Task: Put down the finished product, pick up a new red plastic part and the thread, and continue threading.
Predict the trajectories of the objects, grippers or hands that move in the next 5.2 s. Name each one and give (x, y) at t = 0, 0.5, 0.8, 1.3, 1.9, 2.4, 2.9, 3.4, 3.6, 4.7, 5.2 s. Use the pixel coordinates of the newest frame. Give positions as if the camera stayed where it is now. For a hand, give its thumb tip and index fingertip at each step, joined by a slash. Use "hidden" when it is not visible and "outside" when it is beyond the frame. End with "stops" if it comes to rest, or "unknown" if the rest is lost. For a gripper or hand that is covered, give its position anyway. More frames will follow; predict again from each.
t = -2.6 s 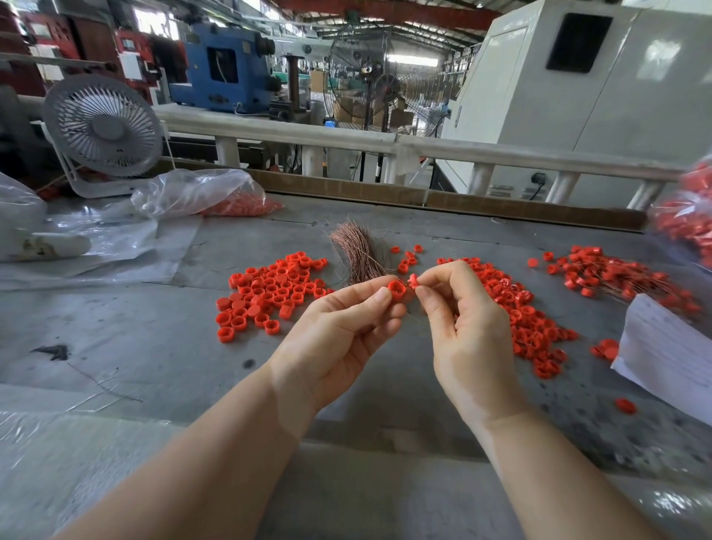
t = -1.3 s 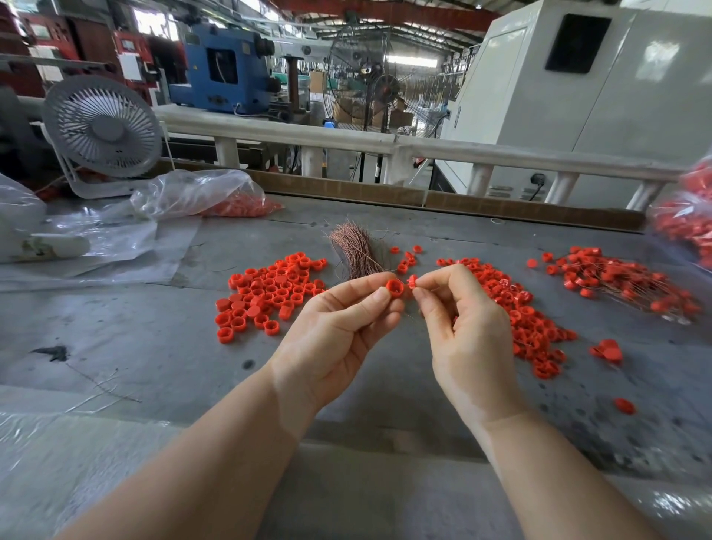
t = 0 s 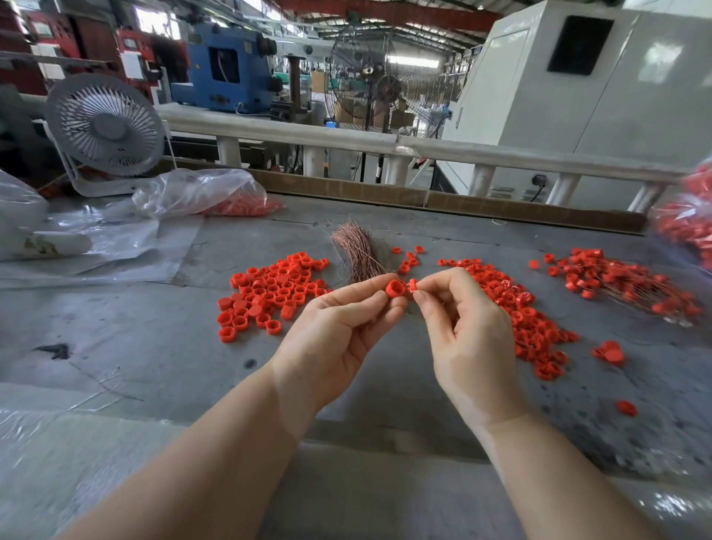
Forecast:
small red plastic insert with wire: (413, 286) (412, 288) (414, 286) (415, 285) (417, 284) (425, 281) (433, 279) (405, 288) stops
left hand: (390, 299)/(406, 280) (389, 294)/(408, 284) (392, 300)/(409, 281) (394, 299)/(410, 279) (394, 298)/(410, 277) (395, 294)/(409, 277) (390, 285)/(401, 274) (392, 292)/(403, 278) (397, 295)/(406, 281) stops
right hand: (418, 288)/(414, 291) (416, 289)/(413, 291) (420, 287)/(415, 291) (420, 286)/(416, 288) (422, 285)/(418, 288) (417, 289)/(417, 291) (434, 278)/(433, 283) (410, 292)/(407, 294) (410, 294)/(407, 294) (404, 297)/(403, 290) (407, 295)/(404, 289)

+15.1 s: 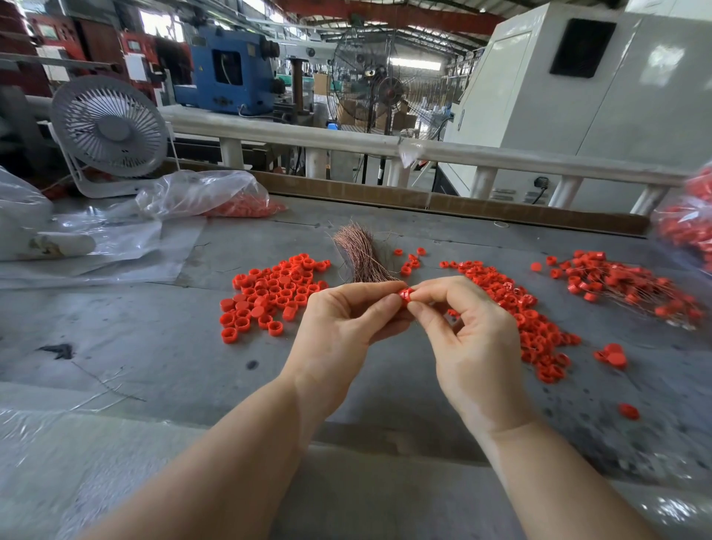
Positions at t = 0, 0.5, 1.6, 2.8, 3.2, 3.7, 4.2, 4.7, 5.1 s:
red plastic cap: (404, 294) (403, 295) (405, 294) (403, 301) (404, 300) (396, 299) (391, 294) (383, 293) (382, 291)
left hand: (400, 299)/(414, 286) (398, 300)/(412, 285) (399, 302)/(414, 286) (400, 306)/(409, 292) (401, 307)/(412, 291) (399, 309)/(403, 299) (394, 296)/(411, 287) (384, 290)/(402, 284) (383, 286)/(400, 281)
right hand: (411, 298)/(406, 301) (410, 299)/(405, 300) (416, 297)/(408, 297) (411, 304)/(406, 305) (411, 305)/(408, 308) (403, 307)/(399, 302) (428, 291)/(424, 285) (428, 294)/(419, 292) (424, 298)/(415, 296)

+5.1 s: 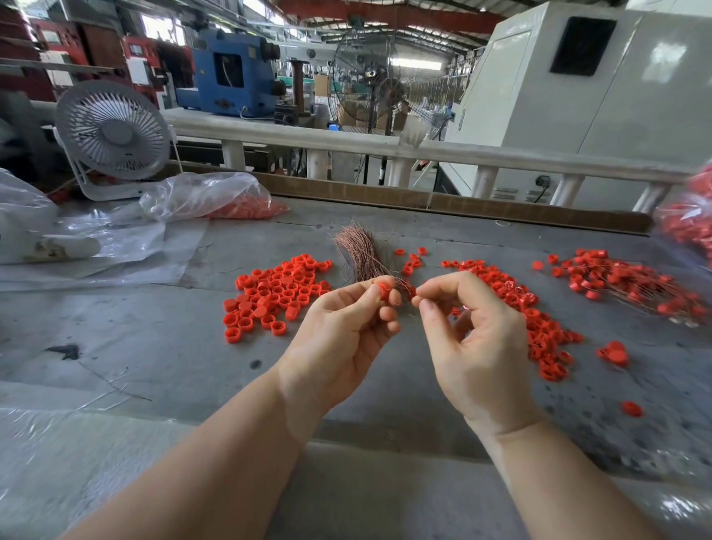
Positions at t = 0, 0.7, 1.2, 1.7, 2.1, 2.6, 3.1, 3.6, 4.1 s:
red plastic cap: (383, 291) (381, 286) (385, 291) (398, 301) (406, 295) (405, 292) stops
left hand: (384, 286)/(401, 280) (384, 285)/(398, 274) (388, 291)/(406, 282) (398, 299)/(417, 293) (392, 292)/(417, 288) (397, 301)/(419, 285) (399, 299)/(417, 279) stops
right hand: (425, 297)/(416, 295) (426, 295)/(417, 293) (425, 296)/(417, 294) (398, 305)/(389, 284) (413, 296)/(407, 287) (415, 290)/(407, 282) (418, 290)/(407, 278) (418, 292)/(409, 283) (412, 291)/(407, 287)

